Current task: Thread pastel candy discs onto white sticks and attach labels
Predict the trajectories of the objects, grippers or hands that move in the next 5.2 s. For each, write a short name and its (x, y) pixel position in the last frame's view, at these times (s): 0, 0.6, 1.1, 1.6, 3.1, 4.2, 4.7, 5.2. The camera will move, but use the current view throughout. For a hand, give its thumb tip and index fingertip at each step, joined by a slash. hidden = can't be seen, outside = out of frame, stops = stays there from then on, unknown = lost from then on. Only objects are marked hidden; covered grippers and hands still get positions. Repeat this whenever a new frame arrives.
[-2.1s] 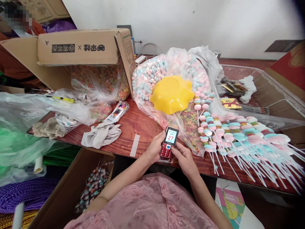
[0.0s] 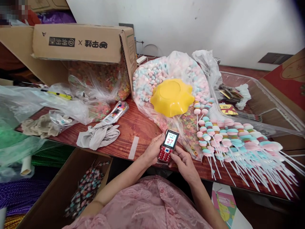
red keypad mobile phone: (168, 147) (169, 147) (169, 147) (168, 147) hidden hidden hidden (248, 98)

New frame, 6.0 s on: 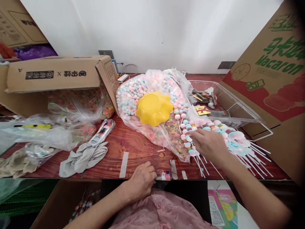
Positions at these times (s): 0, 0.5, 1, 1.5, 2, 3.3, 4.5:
pastel candy skewer on a white stick: (177, 114) (176, 114) (192, 127) (176, 161) (173, 164) (169, 161) (167, 163)
clear printed candy wrapper: (160, 174) (152, 158) (146, 156) (152, 162) (151, 167) (148, 163) (149, 166)
left hand: (152, 181)/(152, 185) (143, 163)/(149, 162) (147, 156)/(145, 163) (147, 166)/(150, 165) (149, 166)/(150, 166) (145, 164)/(144, 167) (149, 169)/(149, 170)
right hand: (194, 136)/(189, 136) (179, 119)/(175, 121) (205, 127)/(199, 128) (179, 158)/(176, 161) (177, 159)/(176, 165) (183, 163)/(182, 162) (181, 169)/(179, 166)

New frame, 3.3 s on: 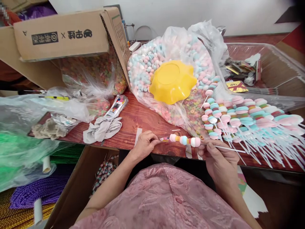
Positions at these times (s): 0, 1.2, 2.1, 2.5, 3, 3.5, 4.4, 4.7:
pastel candy skewer on a white stick: (187, 141) (183, 143) (194, 149) (185, 153) (179, 148) (177, 146) (183, 143) (182, 147)
clear printed candy wrapper: (161, 140) (163, 143) (166, 146) (168, 148) (168, 146) (171, 146) (175, 147) (177, 148)
left hand: (159, 140)/(158, 144) (163, 145)/(163, 147) (163, 146)/(163, 148) (165, 147)/(165, 149) (166, 146)/(167, 143) (181, 153)/(171, 149) (180, 160)/(183, 137) (185, 163)/(185, 136)
right hand: (207, 144)/(205, 143) (202, 150)/(200, 147) (219, 153)/(214, 151) (203, 156)/(199, 155) (197, 150)/(193, 148) (190, 142)/(185, 145) (192, 131)/(195, 141) (185, 135)/(186, 142)

